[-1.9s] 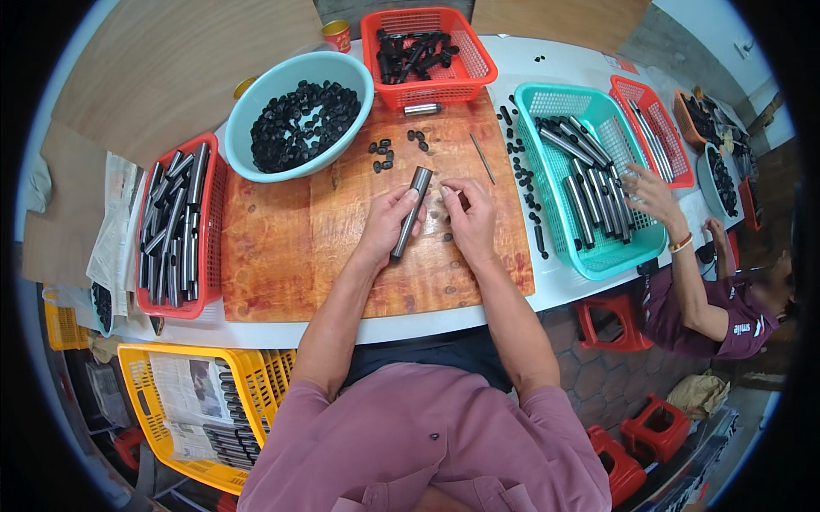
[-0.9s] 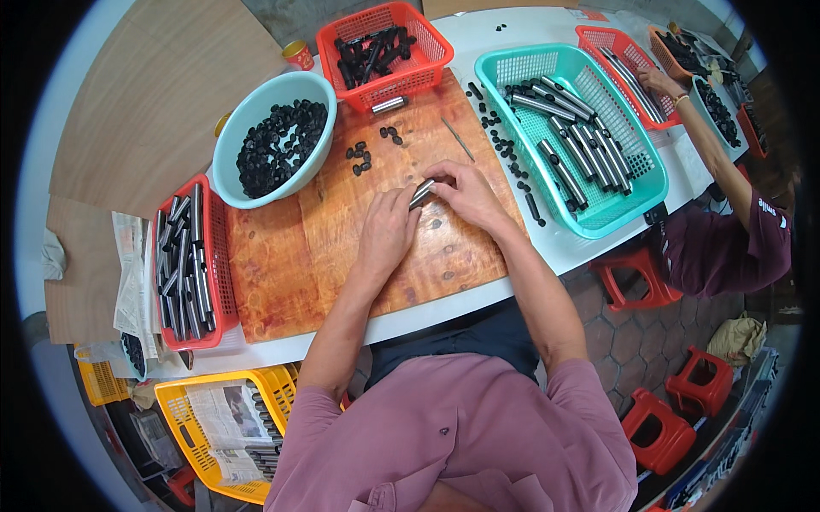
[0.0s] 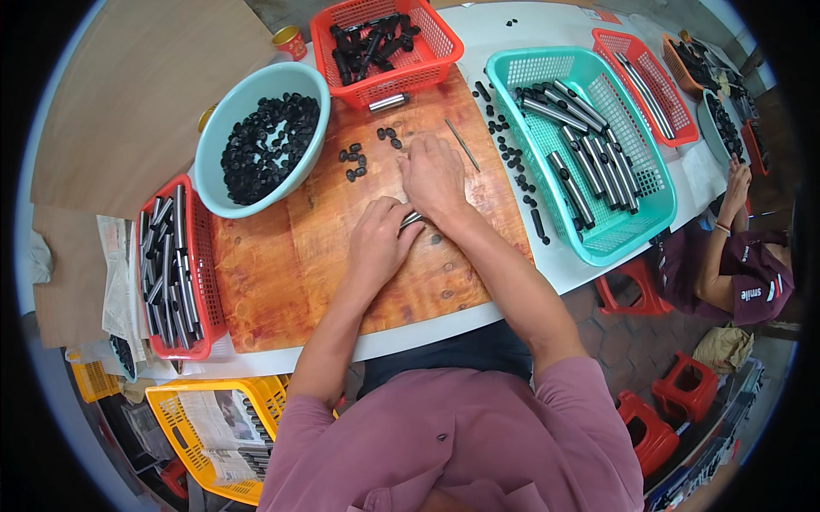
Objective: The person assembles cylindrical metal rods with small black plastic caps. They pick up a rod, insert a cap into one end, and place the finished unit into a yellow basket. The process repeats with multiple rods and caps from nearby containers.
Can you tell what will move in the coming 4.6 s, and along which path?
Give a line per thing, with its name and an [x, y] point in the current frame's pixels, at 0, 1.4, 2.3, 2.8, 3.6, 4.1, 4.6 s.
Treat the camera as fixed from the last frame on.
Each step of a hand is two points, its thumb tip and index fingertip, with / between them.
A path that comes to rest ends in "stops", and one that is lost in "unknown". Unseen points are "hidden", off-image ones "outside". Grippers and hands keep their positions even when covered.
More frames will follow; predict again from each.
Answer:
metal rod with black fittings: [409, 220] [231, 434] [247, 447] stops
left hand: [419, 223]/[413, 207] [249, 377]/[250, 365] [247, 431]/[247, 440] [254, 425]/[239, 435] [248, 441]/[239, 452] [256, 441]/[250, 451] [252, 441]/[241, 449]
right hand: [402, 162]/[415, 151] [443, 113]/[448, 131] [438, 118]/[450, 136] [444, 122]/[451, 139] [437, 115]/[448, 130] stops

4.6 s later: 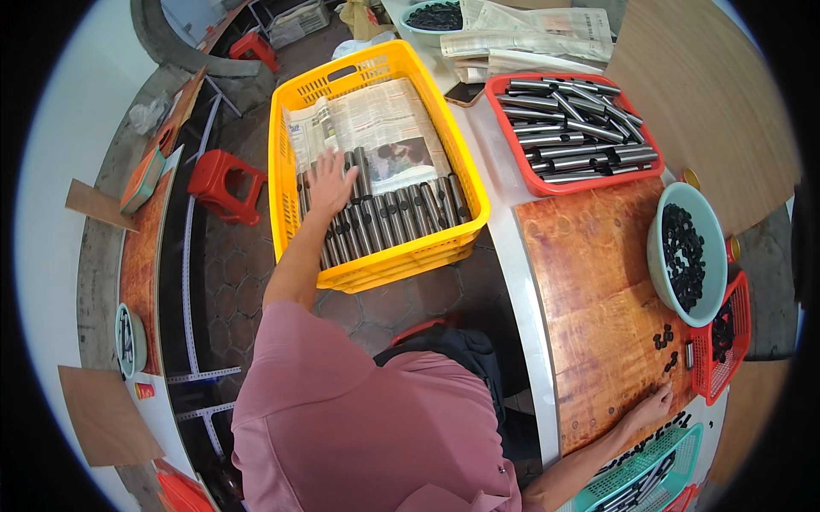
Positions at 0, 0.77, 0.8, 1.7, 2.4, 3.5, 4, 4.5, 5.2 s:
metal rod with black fittings: hidden hidden hidden [613, 486] [610, 489] [653, 386] [650, 382] [650, 384] [651, 390]
left hand: [355, 170]/[339, 152] [372, 168]/[360, 143] [370, 171]/[360, 146] [349, 165]/[337, 147] [447, 102]/[446, 72] [664, 377]/[666, 381] [663, 372]/[664, 378] [663, 375]/[664, 379] [658, 384]/[666, 388]
right hand: [670, 384]/[656, 389] [672, 385]/[657, 393] [671, 385]/[657, 392] [658, 377]/[649, 380] [618, 489]/[620, 491] [650, 390]/[647, 388] [646, 385]/[645, 385] [647, 389]/[645, 384] [638, 390]/[647, 386]

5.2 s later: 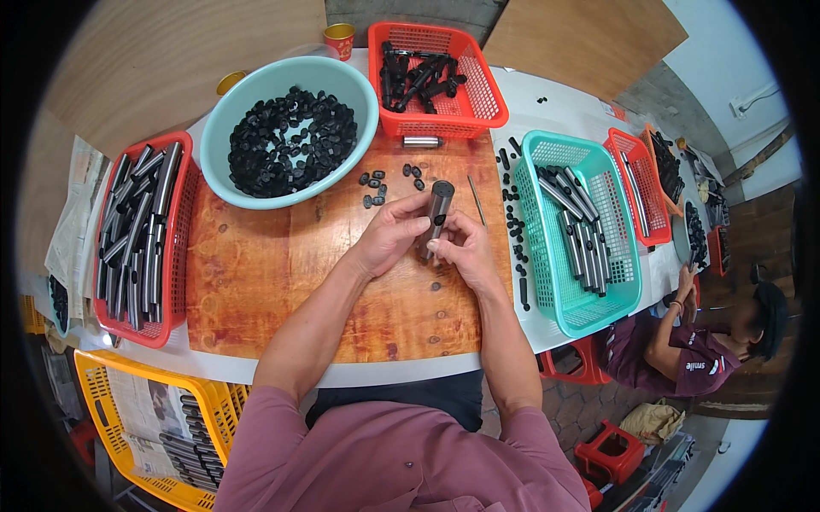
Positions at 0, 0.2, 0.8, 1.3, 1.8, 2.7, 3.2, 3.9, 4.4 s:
metal rod with black fittings: [436, 223] [435, 232] [446, 251] [417, 209] [417, 210] [417, 212] [418, 214] [416, 233] [419, 236]
small black plastic cap: [419, 184] [419, 184] [422, 183] hidden hidden [441, 189] [426, 195] hidden hidden
left hand: [426, 221]/[444, 199] [430, 224]/[448, 206] [441, 238]/[466, 226] [410, 189]/[426, 177] [410, 191]/[424, 181] [410, 194]/[425, 182] [415, 198]/[425, 176] [417, 200]/[433, 212] [427, 204]/[436, 217]
right hand: [429, 242]/[430, 223] [452, 233]/[447, 230] [428, 188]/[433, 174] [446, 195]/[445, 188] [439, 199]/[439, 186] [441, 195]/[447, 185] [429, 204]/[431, 188] [436, 195]/[436, 177] [439, 194]/[438, 174]

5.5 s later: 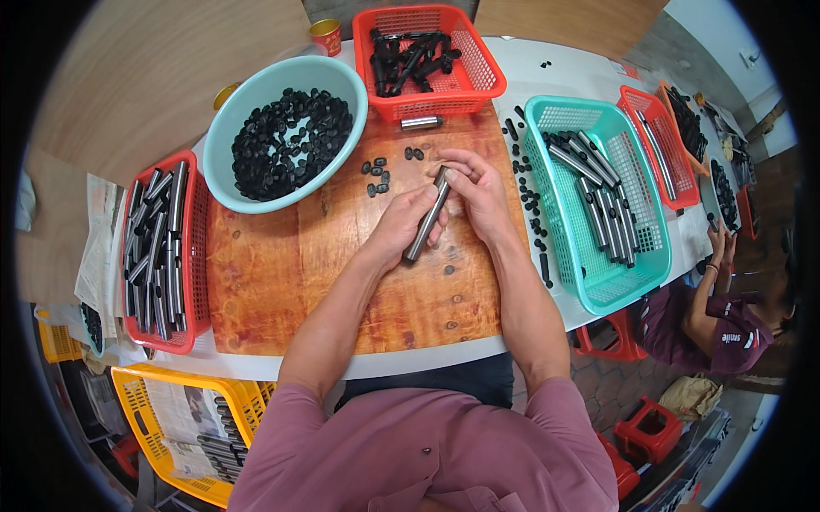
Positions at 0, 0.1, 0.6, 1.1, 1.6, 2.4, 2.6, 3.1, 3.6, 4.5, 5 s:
metal rod with black fittings: [429, 215] [428, 213] [408, 215] [417, 226] [417, 234] [416, 238] [414, 234] [397, 259] [395, 275] [361, 286] [183, 432]
left hand: [433, 187]/[448, 202] [434, 190]/[447, 200] [412, 225]/[412, 200] [417, 238]/[418, 215] [419, 242]/[417, 223] [424, 244]/[420, 229] [419, 242]/[412, 223] [407, 249]/[410, 233] [411, 285]/[406, 259] [356, 280]/[346, 244] [173, 424]/[157, 428]
right hand: [447, 171]/[441, 153] [449, 170]/[442, 152] [426, 198]/[421, 184] [437, 219]/[429, 200] [418, 186]/[423, 180] [417, 182]/[431, 175] [428, 167]/[433, 173] [441, 159]/[442, 177] [441, 159]/[440, 174] [449, 160]/[452, 176] [453, 149]/[462, 168]

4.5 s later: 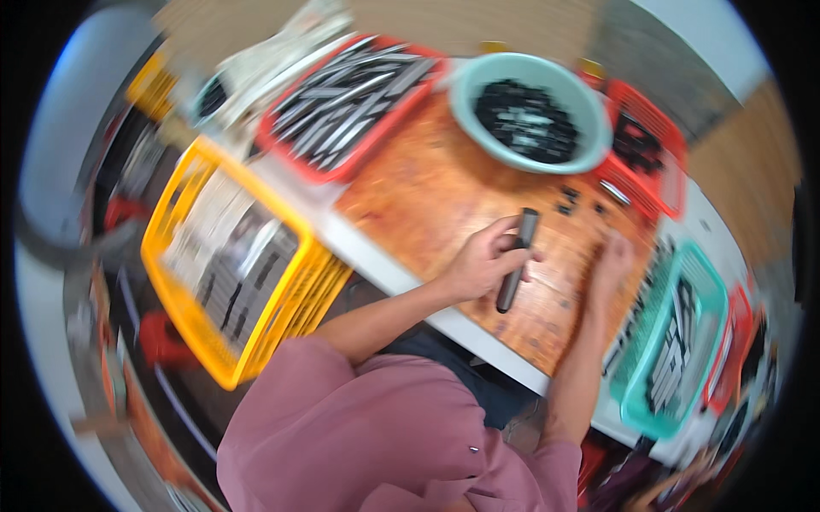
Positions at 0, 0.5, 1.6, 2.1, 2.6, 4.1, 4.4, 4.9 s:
metal rod with black fittings: [516, 260] [211, 237] [235, 260] [238, 265] hidden hidden hidden hidden
metal rod with black fittings: hidden hidden hidden hidden hidden [667, 343] [663, 342] [687, 309]
left hand: [521, 253]/[529, 224] [211, 223]/[191, 214] [229, 248]/[217, 241] [234, 257]/[219, 246] [233, 261]/[222, 245] [354, 182]/[367, 161] [564, 268]/[577, 267] [602, 248]/[610, 250]
right hand: [614, 233]/[605, 245] [619, 228]/[613, 245] [616, 229]/[610, 247] [615, 230]/[609, 244] [607, 237]/[603, 246] [661, 355]/[664, 353] [658, 354]/[665, 349] [670, 323]/[682, 317]

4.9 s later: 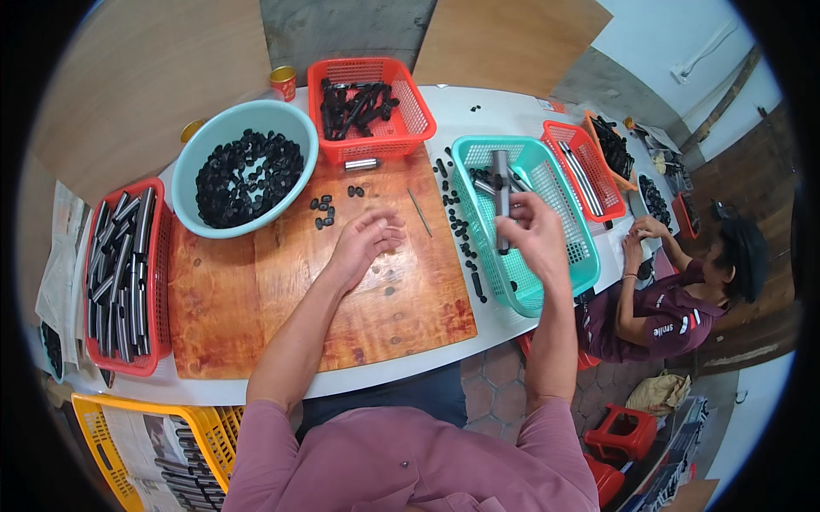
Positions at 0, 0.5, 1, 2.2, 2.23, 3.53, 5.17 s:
metal rod with black fittings: [502, 201] [369, 225] [374, 226] [385, 245] [380, 242] [365, 230] [370, 247]
small black plastic cap: [360, 192] hidden hidden [370, 200] [370, 205] [384, 207] hidden
left hand: [386, 221]/[397, 214] [354, 205]/[372, 197] [363, 208]/[379, 199] [380, 222]/[398, 220] [377, 219]/[395, 218] [351, 207]/[369, 205] [373, 217]/[391, 226]
right hand: [498, 222]/[507, 206] [370, 239]/[370, 230] [374, 241]/[374, 230] [379, 202]/[379, 196] [382, 206]/[381, 200] [387, 212]/[392, 200] [380, 204]/[381, 189]

